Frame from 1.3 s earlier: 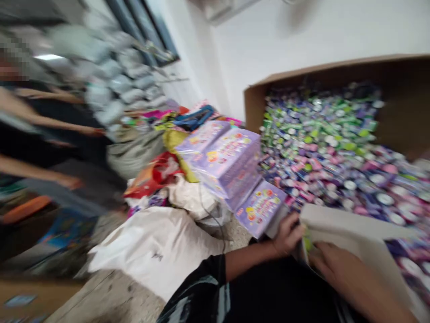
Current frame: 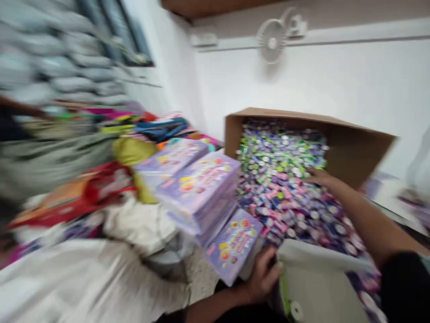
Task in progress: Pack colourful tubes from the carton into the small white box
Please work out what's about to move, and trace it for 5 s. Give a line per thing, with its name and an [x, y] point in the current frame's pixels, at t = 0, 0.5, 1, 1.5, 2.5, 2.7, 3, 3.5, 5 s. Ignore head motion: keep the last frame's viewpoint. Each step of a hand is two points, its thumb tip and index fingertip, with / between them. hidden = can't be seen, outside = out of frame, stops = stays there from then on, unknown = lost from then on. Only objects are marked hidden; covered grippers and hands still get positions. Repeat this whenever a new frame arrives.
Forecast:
small white box: [321, 287] [300, 253] [326, 312] [303, 269] stops
bunch of green tubes: hidden hidden outside [310, 278] [298, 282] [313, 297] [310, 298] hidden [301, 295]

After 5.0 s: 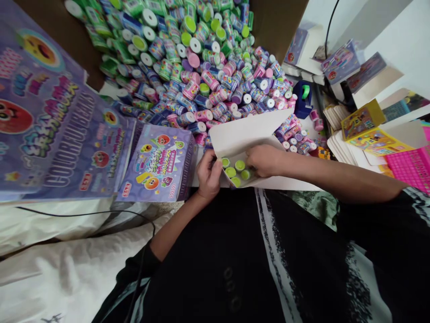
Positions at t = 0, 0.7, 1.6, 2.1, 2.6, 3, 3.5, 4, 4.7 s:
right hand: [254, 170]/[251, 169] [245, 178]/[250, 174] [252, 163]/[240, 160] [262, 171]/[255, 163] [255, 167]/[250, 160] [241, 162]/[242, 165] [241, 164]/[239, 163] [262, 156]/[257, 154] [262, 176]/[256, 172]

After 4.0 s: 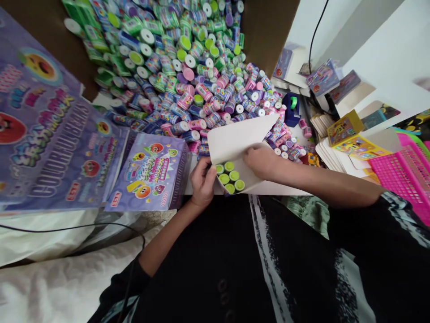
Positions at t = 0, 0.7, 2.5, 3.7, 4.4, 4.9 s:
green tube with lime cap: hidden hidden [326, 125] [247, 158] [245, 165] [244, 170]
green tube with lime cap: hidden hidden [326, 98] [219, 162] [236, 159] [242, 155]
green tube with lime cap: hidden hidden [322, 65] [210, 149] [225, 170] [223, 163]
left hand: [214, 167]/[217, 164] [214, 166]/[218, 165] [207, 176]/[198, 161] [221, 160]/[205, 144] [238, 169]/[236, 154] [231, 164]/[218, 155]
right hand: [255, 162]/[250, 161] [255, 181]/[249, 178] [348, 43]/[316, 74] [245, 158]/[243, 154] [235, 168]/[229, 155] [242, 160]/[237, 152]

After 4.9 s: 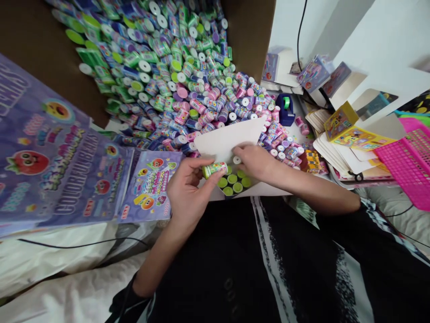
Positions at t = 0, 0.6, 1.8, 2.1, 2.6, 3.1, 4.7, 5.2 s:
small white box: [234, 159] [234, 159] [234, 159] [234, 159] [234, 159] [234, 159] hidden [233, 173]
green tube with lime cap: [215, 170] [211, 173] [209, 180] [209, 180] [222, 176] [237, 169] hidden [249, 175]
left hand: [222, 170]/[209, 163] [219, 175]/[209, 169] [214, 178]/[207, 175] [214, 178]/[207, 175] [230, 181]/[216, 174] [237, 176]/[233, 169] unknown
right hand: [239, 164]/[233, 157] [241, 171]/[245, 160] [238, 165]/[239, 155] [235, 167]/[232, 165] [229, 182]/[225, 171] [239, 180]/[237, 168] [266, 110]/[266, 98] [258, 94]/[263, 94]

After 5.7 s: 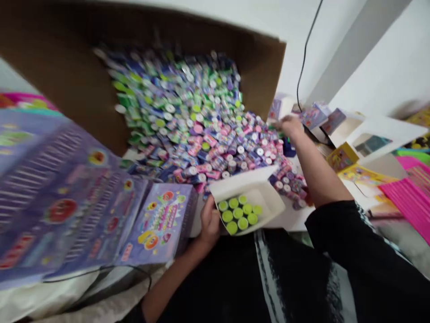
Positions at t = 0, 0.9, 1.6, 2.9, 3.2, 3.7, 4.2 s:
green tube with lime cap: [277, 125] [253, 198] [258, 201] [251, 197] stops
left hand: [217, 209]/[224, 192] [216, 206]/[223, 196] [220, 207]/[225, 202] [220, 207]/[225, 200] [218, 206]/[226, 198] stops
right hand: [267, 119]/[274, 124] [259, 202]/[251, 200] [240, 195]/[251, 199] [258, 190]/[255, 195] [267, 188]/[268, 192] [251, 201]/[249, 194] [242, 129]/[243, 127]

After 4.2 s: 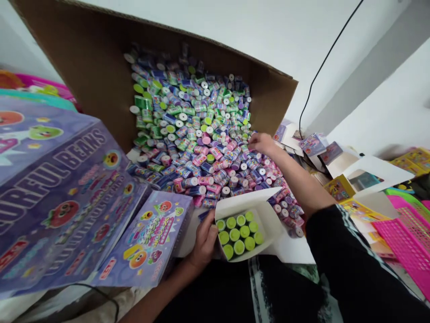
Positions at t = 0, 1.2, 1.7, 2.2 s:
small white box: [245, 225] hidden [242, 218] [246, 217]
pair of green tubes: hidden [269, 130] [265, 216] [264, 223]
right hand: [248, 147]/[249, 145] [268, 128]/[265, 132] [272, 226]/[264, 226] [261, 221]/[259, 221]

